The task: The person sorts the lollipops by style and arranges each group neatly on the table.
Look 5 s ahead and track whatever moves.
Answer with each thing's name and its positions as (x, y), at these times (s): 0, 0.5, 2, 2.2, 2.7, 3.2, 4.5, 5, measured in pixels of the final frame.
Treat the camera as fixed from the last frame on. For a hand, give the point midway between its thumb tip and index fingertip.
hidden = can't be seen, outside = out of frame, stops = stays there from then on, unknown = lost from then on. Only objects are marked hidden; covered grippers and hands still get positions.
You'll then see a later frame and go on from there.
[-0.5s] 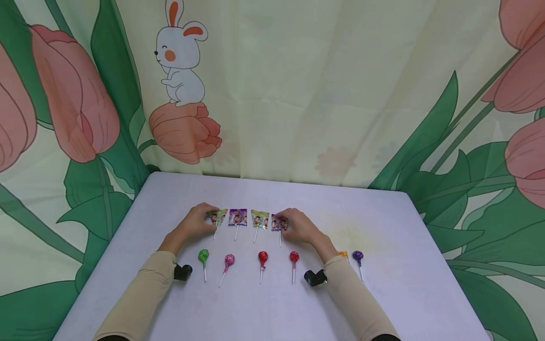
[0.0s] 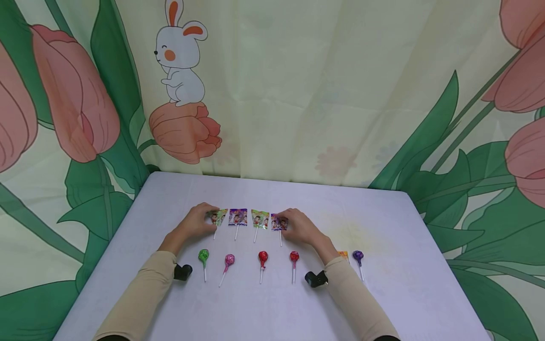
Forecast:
right hand: (282, 225) (284, 228) (300, 255) (304, 255) (311, 255) (323, 254) (345, 263) (344, 264)

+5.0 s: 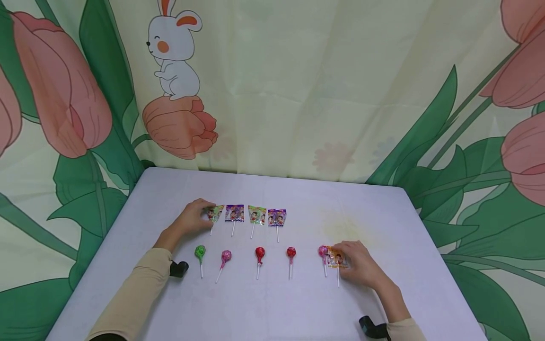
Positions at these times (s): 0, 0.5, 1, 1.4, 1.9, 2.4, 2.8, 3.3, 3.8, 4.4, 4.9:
orange flat-packet lollipop: (336, 258) (335, 258) (335, 257) (336, 254) (333, 247) (327, 239) (320, 237) (314, 232) (304, 227) (298, 221) (297, 221)
right hand: (341, 260) (340, 261) (339, 262) (341, 259) (337, 253) (331, 245) (323, 243) (318, 236) (307, 230) (301, 225) (301, 225)

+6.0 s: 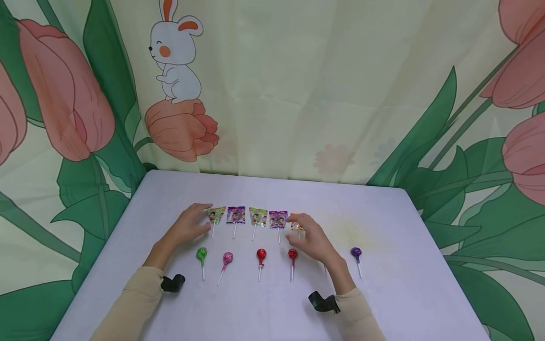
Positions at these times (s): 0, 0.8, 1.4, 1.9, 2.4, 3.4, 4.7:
green round lollipop: (201, 254) (201, 254) (201, 254) (201, 254) (201, 253) (210, 249) (213, 248)
left hand: (212, 216) (210, 234) (204, 243) (203, 248) (204, 253) (213, 251) (215, 250)
right hand: (289, 230) (264, 244) (245, 256) (232, 261) (226, 260) (227, 260) (228, 247)

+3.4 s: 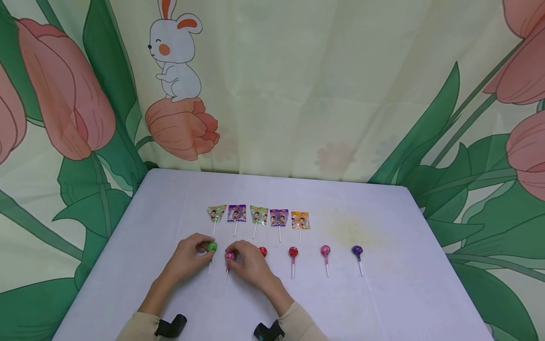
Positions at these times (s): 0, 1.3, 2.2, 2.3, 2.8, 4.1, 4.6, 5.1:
left hand: (214, 249) (216, 248) (216, 245) (220, 246) (245, 252) (265, 255) stops
right hand: (228, 258) (229, 245) (242, 246) (244, 246) (261, 249) (294, 252) stops

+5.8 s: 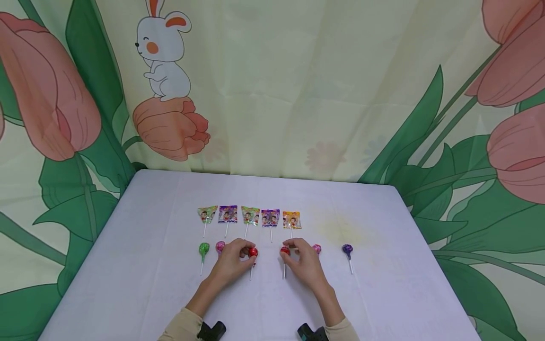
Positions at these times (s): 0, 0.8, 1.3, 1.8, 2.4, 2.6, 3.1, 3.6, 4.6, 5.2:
red round lollipop: (253, 252) (253, 253) (253, 253) (253, 251) (251, 250) (248, 247) (241, 246) stops
left hand: (257, 255) (223, 244) (206, 247) stops
right hand: (285, 250) (271, 248) (258, 250) (252, 252) (250, 252) (247, 248) (239, 247) (240, 246) (266, 249) (281, 249)

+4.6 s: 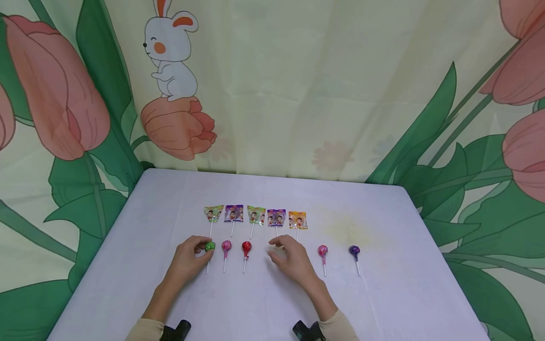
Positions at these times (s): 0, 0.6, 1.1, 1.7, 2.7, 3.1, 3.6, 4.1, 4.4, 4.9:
red round lollipop: (291, 252) (291, 252) (291, 252) (291, 252) (268, 246) (262, 246) stops
right hand: (272, 250) (286, 250) (291, 253) (291, 253) (267, 247) (261, 247) (260, 248) (263, 247) (269, 248) (281, 250)

